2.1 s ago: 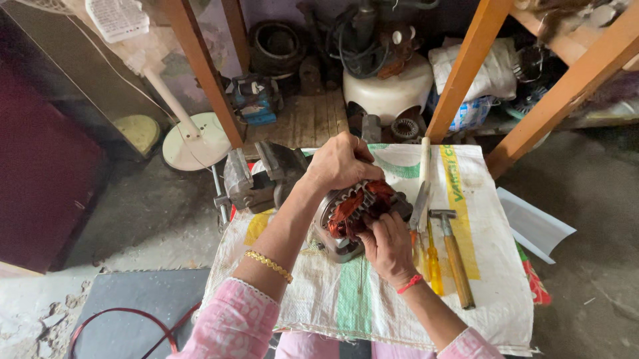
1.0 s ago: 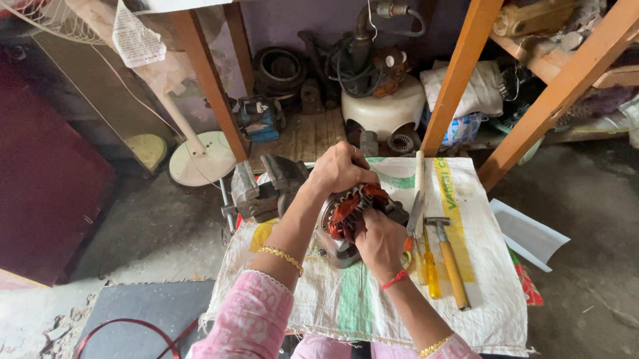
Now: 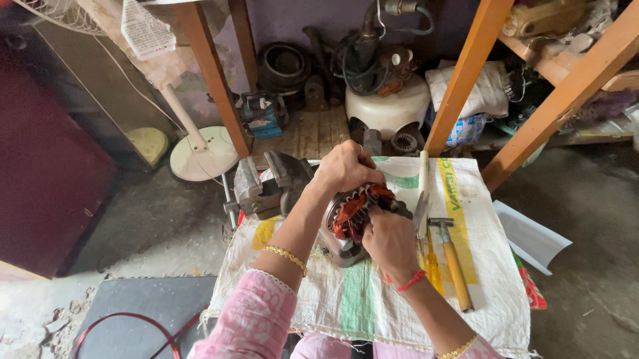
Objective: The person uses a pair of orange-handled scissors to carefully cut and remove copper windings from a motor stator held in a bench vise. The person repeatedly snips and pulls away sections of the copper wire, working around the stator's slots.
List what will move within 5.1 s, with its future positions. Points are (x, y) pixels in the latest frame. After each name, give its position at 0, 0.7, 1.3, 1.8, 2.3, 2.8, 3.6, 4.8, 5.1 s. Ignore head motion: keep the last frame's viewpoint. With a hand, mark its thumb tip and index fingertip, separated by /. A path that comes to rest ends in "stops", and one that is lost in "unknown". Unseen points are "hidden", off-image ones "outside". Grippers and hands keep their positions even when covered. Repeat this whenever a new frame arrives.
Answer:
small white insulation strip: hidden hidden hidden (385, 226) (410, 225) (412, 227) (416, 230) (412, 229) (409, 238)
left hand: (380, 179)/(371, 170) (341, 160)/(344, 152) (339, 198)/(344, 196) (335, 200)/(343, 188) (337, 202)/(345, 188) (338, 194)/(347, 180) (344, 202)/(353, 180) (340, 202)/(347, 185) (338, 204)/(346, 184)
right hand: (370, 218)/(370, 217) (371, 227)/(372, 221) (371, 220)/(373, 220) (391, 232)/(398, 238) (391, 222)/(411, 203) (369, 222)/(369, 206) (370, 216)/(376, 199) (409, 235)/(416, 230) (398, 268)/(408, 245)

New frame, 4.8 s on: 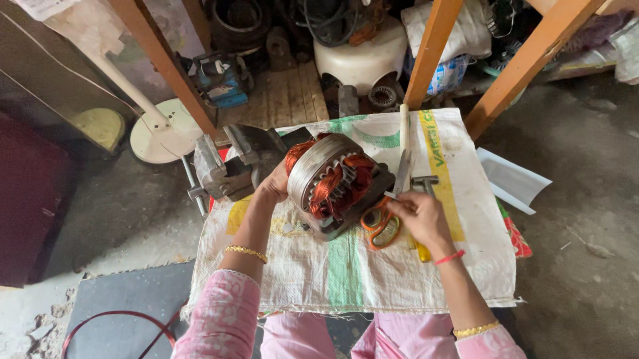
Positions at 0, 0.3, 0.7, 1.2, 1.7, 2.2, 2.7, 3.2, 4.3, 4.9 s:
right hand: (390, 204)/(396, 197) (381, 239)/(389, 215) (407, 232)/(414, 203) (399, 236)/(393, 217) (400, 240)/(399, 222) (340, 194)/(339, 186) (345, 198)/(338, 189) (342, 200)/(345, 212) (353, 211)/(347, 199) (353, 204)/(349, 198)

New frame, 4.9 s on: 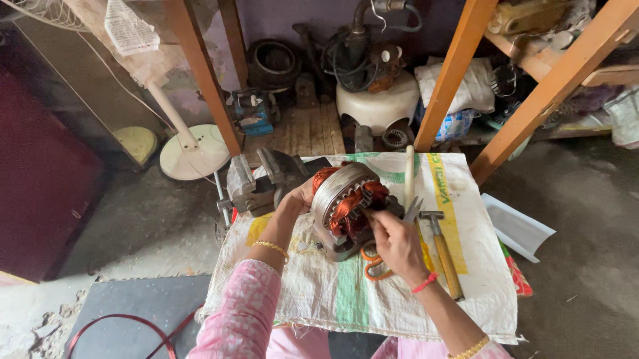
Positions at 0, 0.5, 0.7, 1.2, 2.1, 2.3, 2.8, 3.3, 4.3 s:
right hand: (374, 224)/(371, 218) (385, 222)/(377, 215) (383, 231)/(370, 217) (369, 227)/(367, 227) (378, 237)/(367, 218) (378, 238)/(368, 220) (381, 229)/(376, 219) (378, 224)/(371, 212) (374, 234)/(367, 218)

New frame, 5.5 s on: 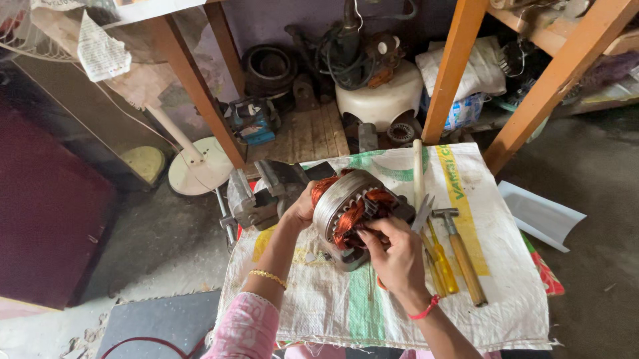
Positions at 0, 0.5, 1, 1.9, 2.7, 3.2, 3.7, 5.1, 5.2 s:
left hand: (339, 196)/(346, 188) (323, 201)/(332, 189) (331, 207)/(331, 186) (342, 200)/(348, 191) (339, 192)/(346, 189) (336, 188)/(346, 182) (338, 187)/(347, 181) (333, 201)/(344, 180) (335, 206)/(346, 182)
right hand: (359, 232)/(364, 226) (372, 229)/(373, 224) (363, 229)/(369, 220) (358, 223)/(375, 178) (362, 224)/(375, 186) (362, 233)/(391, 211) (360, 234)/(364, 215) (368, 238)/(367, 225) (365, 240)/(365, 225)

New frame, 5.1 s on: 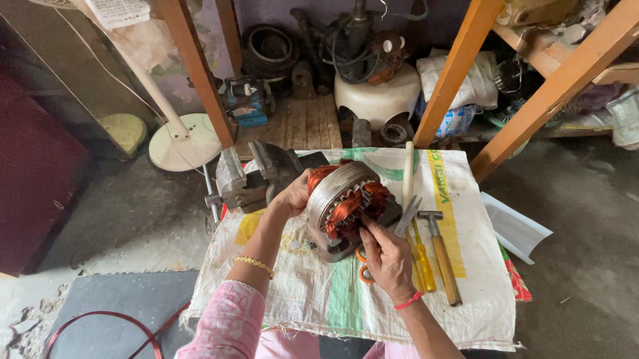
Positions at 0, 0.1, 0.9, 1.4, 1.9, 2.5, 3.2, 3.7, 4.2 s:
left hand: (331, 191)/(343, 172) (333, 196)/(344, 174) (331, 187)/(334, 186) (333, 194)/(337, 187) (331, 200)/(336, 180) (334, 193)/(338, 178) (334, 191)/(339, 175) (337, 187)/(341, 179) (329, 178)/(339, 178)
right hand: (363, 230)/(363, 218) (361, 232)/(362, 217) (363, 228)/(359, 214) (359, 245)/(366, 242) (356, 245)/(358, 206) (366, 240)/(362, 203) (359, 239)/(363, 197) (413, 242)/(418, 233) (411, 242)/(412, 241)

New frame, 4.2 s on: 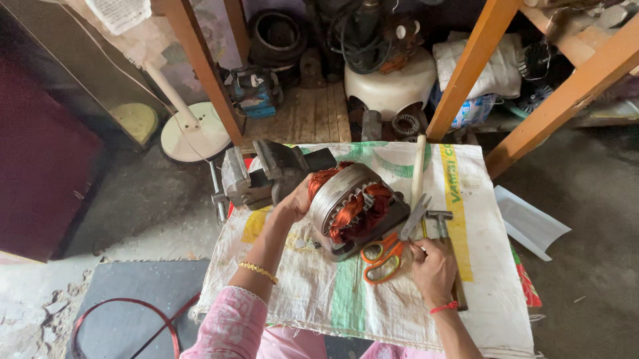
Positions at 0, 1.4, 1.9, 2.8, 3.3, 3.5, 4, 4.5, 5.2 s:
small white insulation strip: (412, 242) (434, 239) (410, 227) (367, 206) (367, 211) (366, 203) hidden hidden hidden
left hand: (329, 178)/(340, 177) (332, 187)/(335, 179) (334, 183)/(343, 180) (336, 194)/(343, 180) (334, 202)/(342, 184) (336, 197)/(342, 186) (330, 207)/(340, 187) (336, 195)/(344, 181) (336, 195)/(343, 182)
right hand: (414, 245)/(415, 245) (430, 244)/(432, 242) (369, 217)/(368, 212) (370, 227)/(368, 222) (368, 225)/(367, 223) (370, 219)/(365, 211) (367, 225)/(366, 217) (368, 231)/(367, 242) (379, 241)/(372, 228)

